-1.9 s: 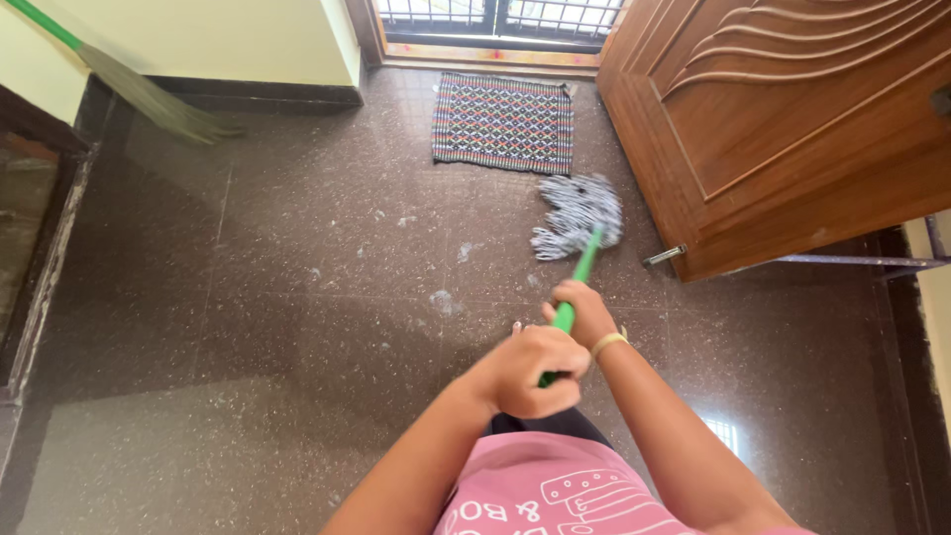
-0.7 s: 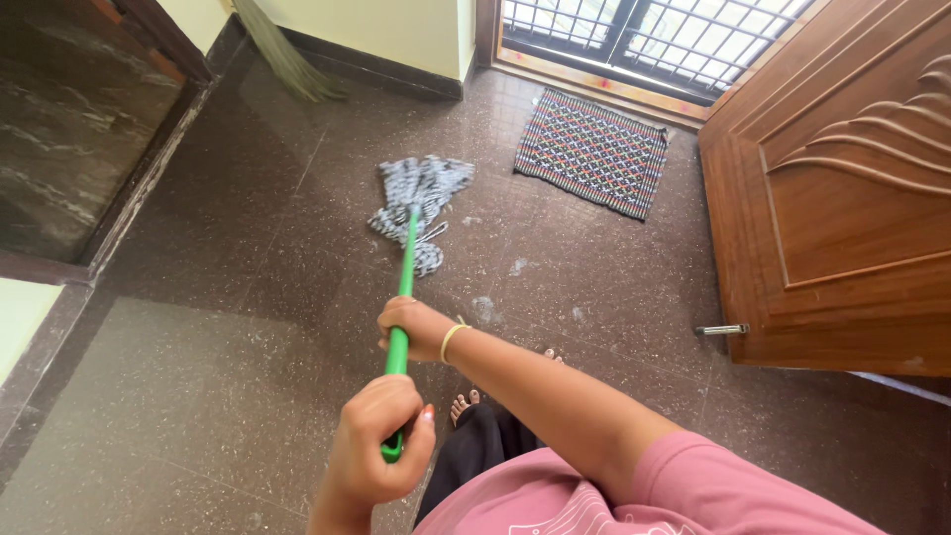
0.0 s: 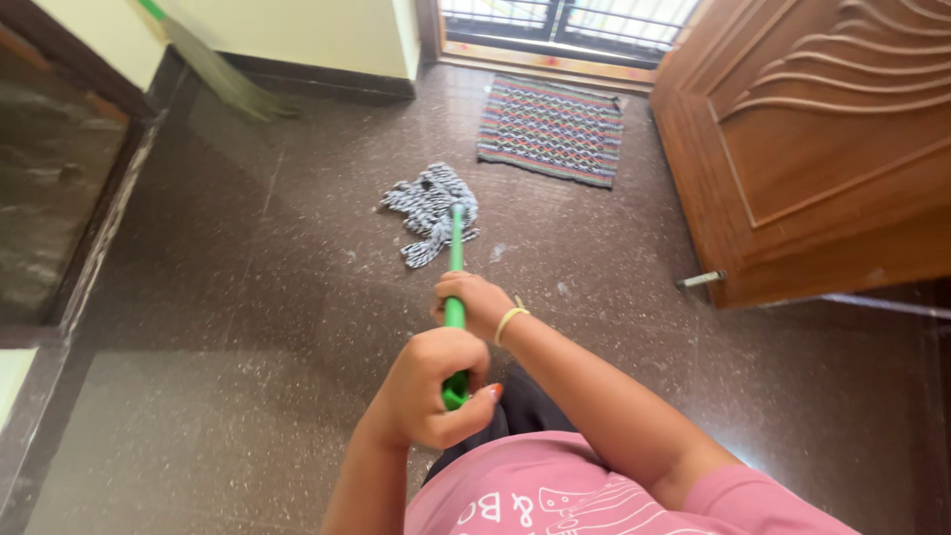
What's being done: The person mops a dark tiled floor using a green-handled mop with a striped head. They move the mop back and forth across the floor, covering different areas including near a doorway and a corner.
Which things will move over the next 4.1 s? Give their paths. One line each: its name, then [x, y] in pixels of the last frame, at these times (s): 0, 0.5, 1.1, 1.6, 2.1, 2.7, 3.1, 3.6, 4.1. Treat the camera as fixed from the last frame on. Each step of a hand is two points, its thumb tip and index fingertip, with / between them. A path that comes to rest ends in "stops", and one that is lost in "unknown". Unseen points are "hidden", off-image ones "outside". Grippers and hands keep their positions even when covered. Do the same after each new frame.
green-handled mop with striped head: [456, 253] [620, 301] [516, 284] [354, 319] [440, 337] [667, 464] outside [594, 511] [339, 502]
left hand: [486, 397]/[461, 389] [606, 475]/[590, 461] [470, 371]/[454, 383] [422, 456]/[394, 466] [499, 516]/[471, 513] outside outside outside outside
right hand: [437, 314]/[448, 308] [577, 358]/[593, 357] [465, 324]/[483, 320] [354, 380]/[371, 369] [416, 385]/[429, 377] [614, 480]/[631, 484] outside [528, 496]/[546, 501] [335, 513]/[351, 506]

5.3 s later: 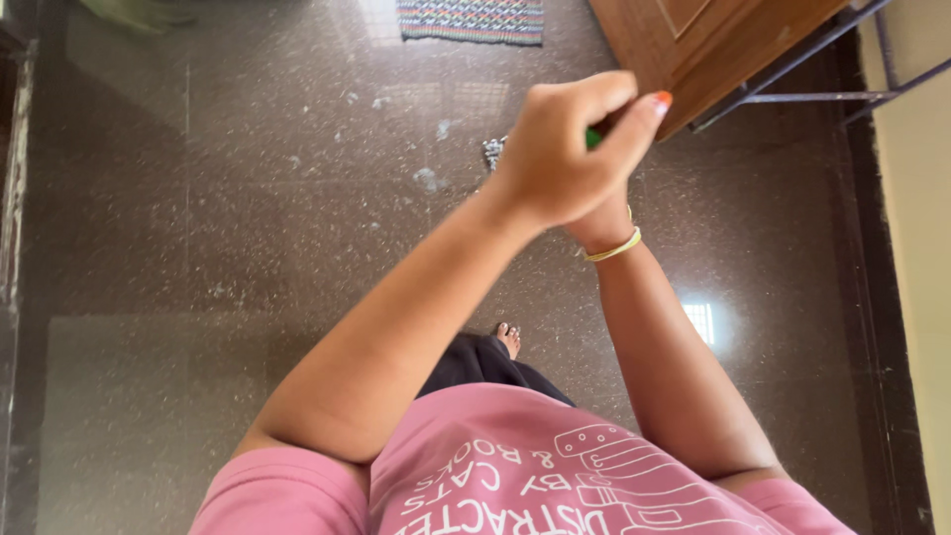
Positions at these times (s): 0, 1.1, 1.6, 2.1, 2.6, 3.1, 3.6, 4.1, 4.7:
green-handled mop with striped head: [591, 138] [579, 132] [605, 162] hidden hidden hidden hidden [628, 167] [587, 116]
left hand: [651, 106]/[609, 145] outside outside outside outside outside outside outside outside
right hand: [540, 136]/[556, 107] outside outside outside outside outside outside outside outside

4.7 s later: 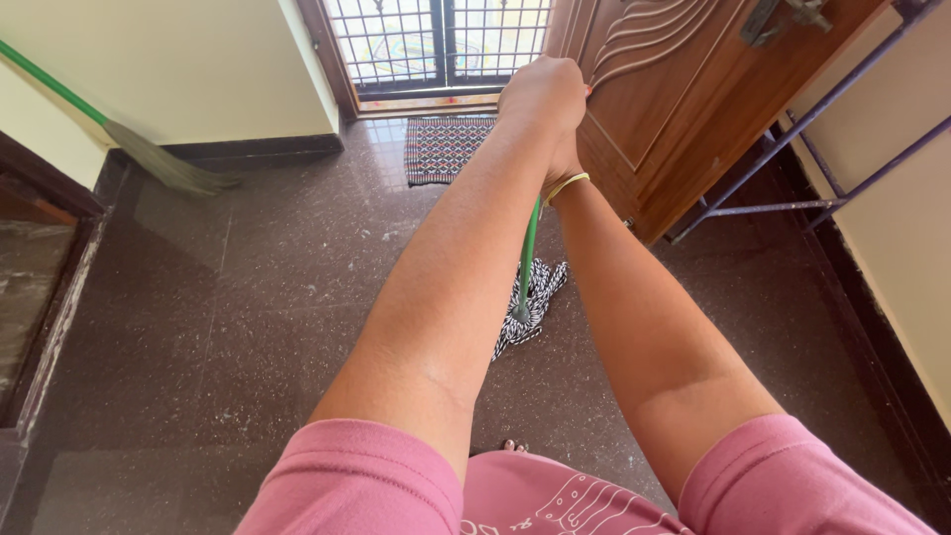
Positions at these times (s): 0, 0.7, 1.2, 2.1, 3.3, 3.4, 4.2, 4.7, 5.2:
green-handled mop with striped head: [530, 238] [539, 262] [527, 299] [452, 316] [450, 319] [459, 316] [528, 306] [433, 300] [254, 331]
left hand: [584, 91]/[568, 89] [628, 120]/[598, 148] [588, 187]/[555, 224] [449, 290]/[409, 319] [409, 314]/[391, 341] [426, 316]/[409, 337] [530, 405]/[505, 419] [407, 352]/[401, 371] [253, 387]/[233, 426]
right hand: [526, 97]/[515, 84] [536, 164]/[535, 142] [503, 235]/[507, 212] [449, 322]/[455, 312] [466, 328]/[464, 293] [458, 337]/[453, 291] [504, 354]/[514, 352] [418, 330]/[424, 338] [264, 372]/[274, 374]

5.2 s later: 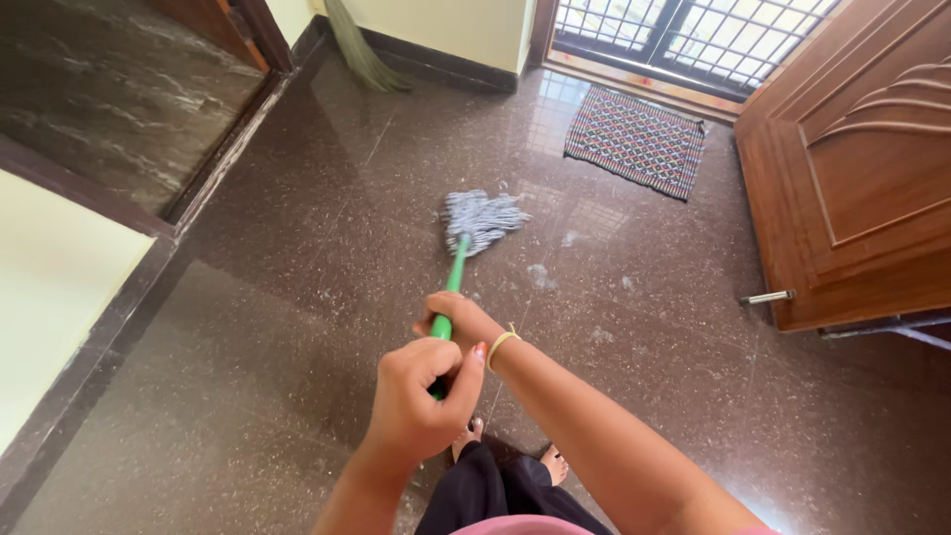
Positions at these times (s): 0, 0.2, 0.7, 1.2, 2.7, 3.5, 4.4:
green-handled mop with striped head: [455, 276] [447, 286] [616, 307] [769, 407] [454, 356] [736, 393] [659, 336]
left hand: [475, 353]/[445, 383] [473, 359]/[441, 387] [588, 328]/[582, 338] [766, 473]/[733, 474] [573, 452]/[561, 453] [730, 468]/[700, 468] [649, 415]/[610, 419]
right hand: [426, 307]/[432, 313] [418, 344]/[426, 334] [529, 332]/[535, 312] [697, 414]/[698, 417] [439, 390]/[430, 372] [650, 403]/[659, 394] [581, 354]/[594, 355]

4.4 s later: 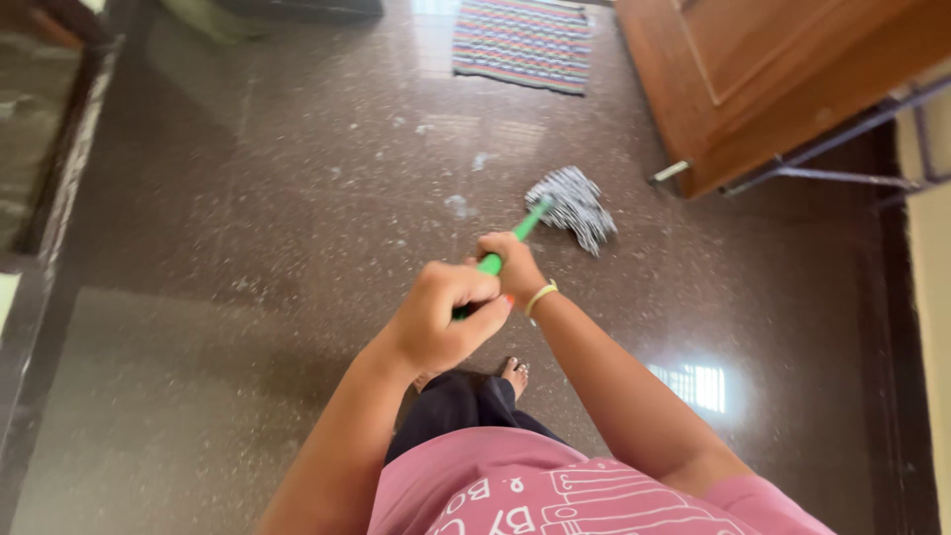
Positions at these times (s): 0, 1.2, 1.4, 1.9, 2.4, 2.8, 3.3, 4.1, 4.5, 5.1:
green-handled mop with striped head: [525, 227] [440, 247] [530, 222] [698, 283] [640, 267] [470, 245] [388, 291] [677, 301] [667, 317] [436, 340]
left hand: [503, 304]/[469, 318] [536, 375]/[492, 368] [636, 351]/[594, 352] [707, 412]/[667, 394] [642, 348]/[605, 350] [496, 361]/[460, 379] [354, 427]/[355, 445] [613, 329]/[607, 342] [610, 340]/[596, 358] [361, 459]/[356, 468]
right hand: [474, 268]/[486, 264] [422, 291]/[416, 285] [505, 275]/[515, 269] [628, 309]/[640, 317] [570, 280]/[582, 285] [437, 298]/[449, 292] [359, 359]/[364, 348] [586, 321]/[596, 318] [576, 324]/[589, 325] [382, 365]/[397, 361]

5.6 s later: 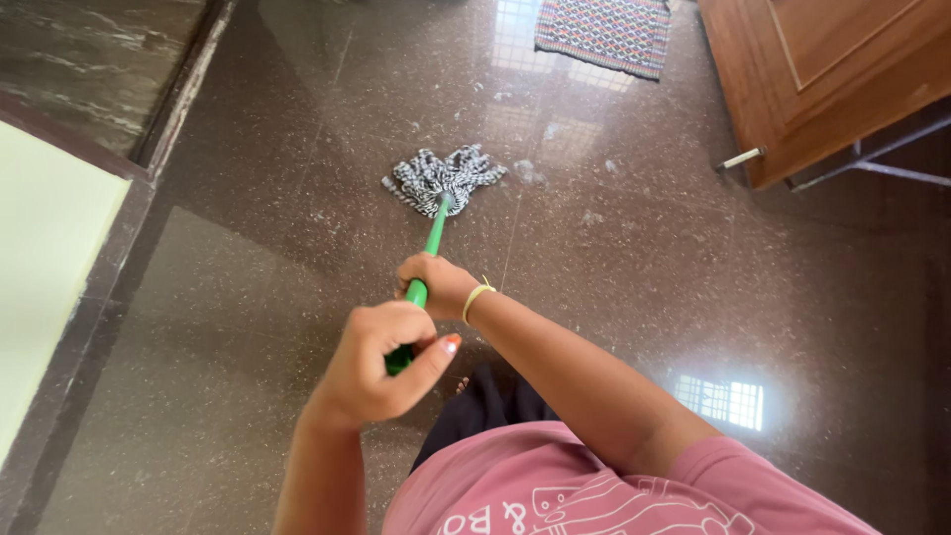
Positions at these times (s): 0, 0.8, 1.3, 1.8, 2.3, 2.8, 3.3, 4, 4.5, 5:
green-handled mop with striped head: [434, 239] [714, 279] [760, 357] [613, 272] [464, 261] [563, 241] [769, 299] [757, 290] [591, 240] [591, 289]
left hand: [449, 344]/[421, 355] [690, 356]/[669, 361] [702, 369]/[690, 383] [554, 324]/[541, 356] [534, 363]/[516, 380] [655, 378]/[628, 372] [753, 436]/[730, 421] [730, 292]/[708, 321] [680, 358]/[633, 369] [766, 475]/[722, 437]
right hand: [405, 301]/[410, 293] [625, 311]/[638, 312] [650, 353]/[664, 357] [514, 304]/[532, 303] [429, 325]/[438, 316] [534, 290]/[536, 290] [697, 335]/[701, 337] [639, 283]/[656, 291] [516, 303]/[519, 286] [547, 342]/[563, 337]

